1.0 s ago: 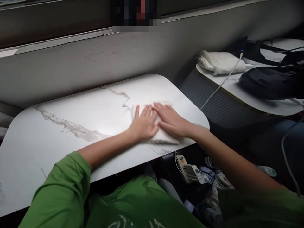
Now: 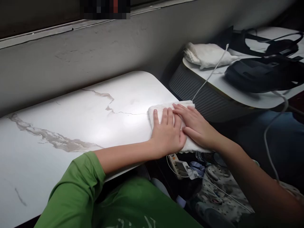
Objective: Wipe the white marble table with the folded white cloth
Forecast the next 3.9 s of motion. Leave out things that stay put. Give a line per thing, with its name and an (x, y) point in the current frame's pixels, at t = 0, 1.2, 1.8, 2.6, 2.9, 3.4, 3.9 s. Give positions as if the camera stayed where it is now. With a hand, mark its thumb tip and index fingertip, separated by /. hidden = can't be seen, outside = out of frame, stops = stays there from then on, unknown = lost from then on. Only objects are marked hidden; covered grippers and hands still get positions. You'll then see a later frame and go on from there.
folded white cloth: (177, 125) (164, 120) (130, 96) (113, 151) (100, 131) (85, 105) (78, 171)
left hand: (184, 130)/(177, 114) (167, 122)/(163, 108) (129, 96)/(128, 87) (117, 155)/(117, 136) (98, 129)/(98, 115) (81, 103)/(81, 94) (73, 175)/(74, 153)
right hand: (181, 126)/(170, 109) (166, 118)/(158, 102) (129, 93)/(122, 86) (117, 151)/(108, 131) (99, 129)/(95, 114) (85, 104)/(82, 95) (75, 178)/(69, 157)

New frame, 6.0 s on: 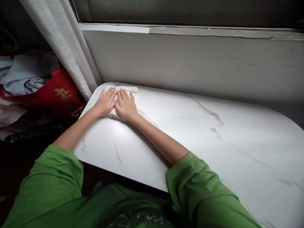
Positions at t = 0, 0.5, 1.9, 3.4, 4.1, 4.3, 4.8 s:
folded white cloth: (120, 103) (94, 138) (121, 129) (171, 105) (185, 148) (198, 179) (193, 102)
left hand: (115, 100)/(118, 91) (91, 136)/(93, 122) (121, 126)/(121, 112) (171, 106)/(173, 94) (188, 148)/(185, 130) (201, 180)/(197, 156) (198, 100)/(200, 89)
right hand: (116, 102)/(118, 91) (90, 142)/(91, 124) (122, 127)/(119, 114) (175, 106)/(174, 94) (189, 150)/(186, 131) (202, 180)/(199, 157) (201, 100)/(200, 88)

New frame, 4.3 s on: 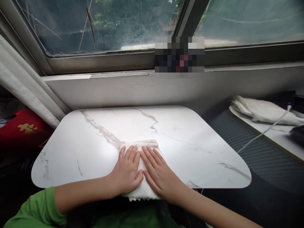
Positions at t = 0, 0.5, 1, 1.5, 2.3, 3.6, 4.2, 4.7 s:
folded white cloth: (141, 169) (138, 115) (158, 153) (158, 130) (178, 166) (221, 168) (186, 112) (218, 164)
left hand: (143, 169)/(140, 151) (138, 113)/(138, 106) (163, 152)/(161, 136) (160, 129)/(160, 119) (187, 169)/(183, 151) (236, 174)/(225, 152) (188, 110)/(188, 104) (227, 168)/(221, 148)
right hand: (144, 169)/(138, 151) (140, 113)/(139, 105) (162, 150)/(158, 134) (160, 127)/(155, 116) (185, 165)/(180, 144) (232, 168)/(222, 147) (189, 108)/(184, 103) (226, 161)/(218, 144)

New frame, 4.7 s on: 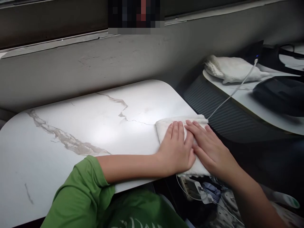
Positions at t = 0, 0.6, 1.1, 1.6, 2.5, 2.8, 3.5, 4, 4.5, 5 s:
folded white cloth: (184, 144) (134, 94) (135, 149) (113, 121) (103, 173) (87, 119) (75, 184) (63, 116) (46, 182) (43, 138)
left hand: (192, 147)/(188, 126) (135, 95)/(136, 86) (141, 150)/(140, 131) (111, 119)/(114, 109) (100, 170)/(100, 149) (82, 116)/(83, 106) (72, 180)/(74, 159) (58, 116)/(59, 107) (42, 180)/(46, 159) (36, 139)/(39, 126)
right hand: (192, 140)/(184, 123) (136, 92)/(132, 85) (141, 145)/(132, 126) (113, 118)/(109, 106) (99, 170)/(92, 148) (82, 116)/(81, 106) (73, 183)/(71, 161) (61, 116)/(61, 107) (43, 186)/(42, 162) (36, 143)/(38, 127)

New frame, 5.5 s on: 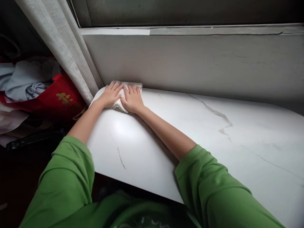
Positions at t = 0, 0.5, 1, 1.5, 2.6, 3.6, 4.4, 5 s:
folded white cloth: (123, 97) (100, 148) (116, 96) (109, 143) (147, 125) (184, 103) (222, 145) (224, 121)
left hand: (120, 96)/(123, 87) (94, 144)/(100, 128) (114, 94)/(115, 85) (107, 140)/(109, 124) (146, 126)/(146, 110) (185, 101)/(186, 91) (226, 144)/(224, 127) (229, 125)/(226, 109)
right hand: (120, 98)/(123, 88) (93, 157)/(96, 132) (113, 95)/(115, 86) (107, 151)/(107, 129) (148, 125)/(148, 110) (189, 98)/(188, 90) (226, 139)/(221, 122) (229, 122)/(223, 107)

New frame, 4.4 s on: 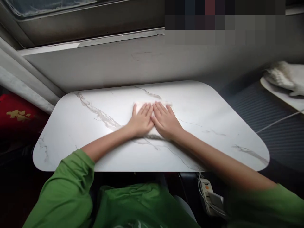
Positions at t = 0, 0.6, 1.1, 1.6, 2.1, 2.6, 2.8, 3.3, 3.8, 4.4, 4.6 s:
folded white cloth: (153, 121) (153, 103) (178, 140) (171, 90) (222, 152) (203, 96) (203, 92) (232, 151) (184, 99) (168, 123) (166, 142)
left hand: (153, 120)/(153, 107) (154, 105)/(153, 94) (180, 140)/(180, 123) (172, 91)/(171, 82) (230, 157)/(222, 134) (210, 97)/(207, 86) (208, 93)/(207, 82) (236, 157)/(237, 137) (184, 101)/(185, 90) (169, 128)/(170, 112) (168, 149)/(167, 130)
right hand: (152, 116)/(151, 105) (154, 103)/(152, 93) (177, 135)/(177, 118) (172, 87)/(171, 81) (230, 152)/(217, 131) (206, 91)/(201, 84) (207, 87)/(201, 80) (236, 149)/(240, 128) (184, 96)/(182, 88) (170, 119)/(167, 108) (166, 142)/(163, 124)

